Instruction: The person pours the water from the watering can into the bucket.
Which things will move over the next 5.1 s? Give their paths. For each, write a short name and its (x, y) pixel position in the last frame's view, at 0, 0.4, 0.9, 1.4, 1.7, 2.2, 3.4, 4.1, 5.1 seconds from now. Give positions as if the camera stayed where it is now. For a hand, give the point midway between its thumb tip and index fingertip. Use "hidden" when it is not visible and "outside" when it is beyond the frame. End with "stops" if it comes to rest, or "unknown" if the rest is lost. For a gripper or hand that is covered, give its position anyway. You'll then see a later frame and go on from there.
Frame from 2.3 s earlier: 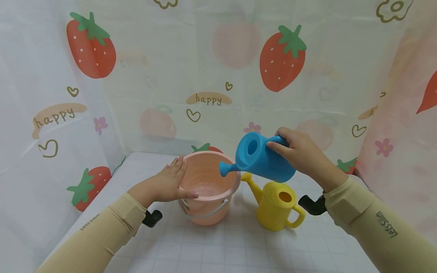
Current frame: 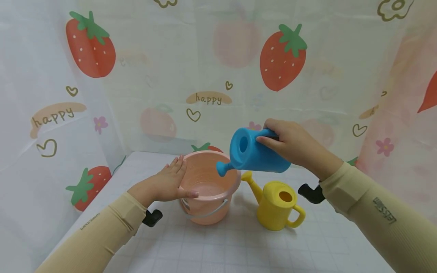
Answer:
blue watering can: (260, 152) (258, 150) (257, 149) (256, 150) (255, 152) (251, 152) stops
right hand: (255, 140) (252, 140) (248, 138) (245, 139) (245, 142) (243, 145) (241, 147) stops

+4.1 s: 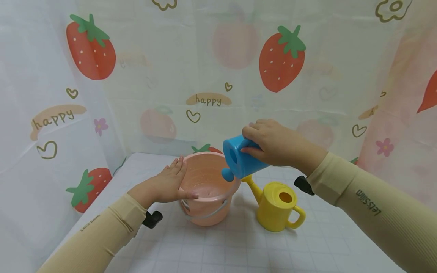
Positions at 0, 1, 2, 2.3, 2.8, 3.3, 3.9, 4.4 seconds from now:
blue watering can: (249, 155) (250, 156) (263, 155) (263, 157) (266, 163) (269, 164) (277, 165) (292, 166)
right hand: (241, 150) (243, 150) (260, 145) (263, 146) (271, 149) (281, 150) (294, 151) (311, 154)

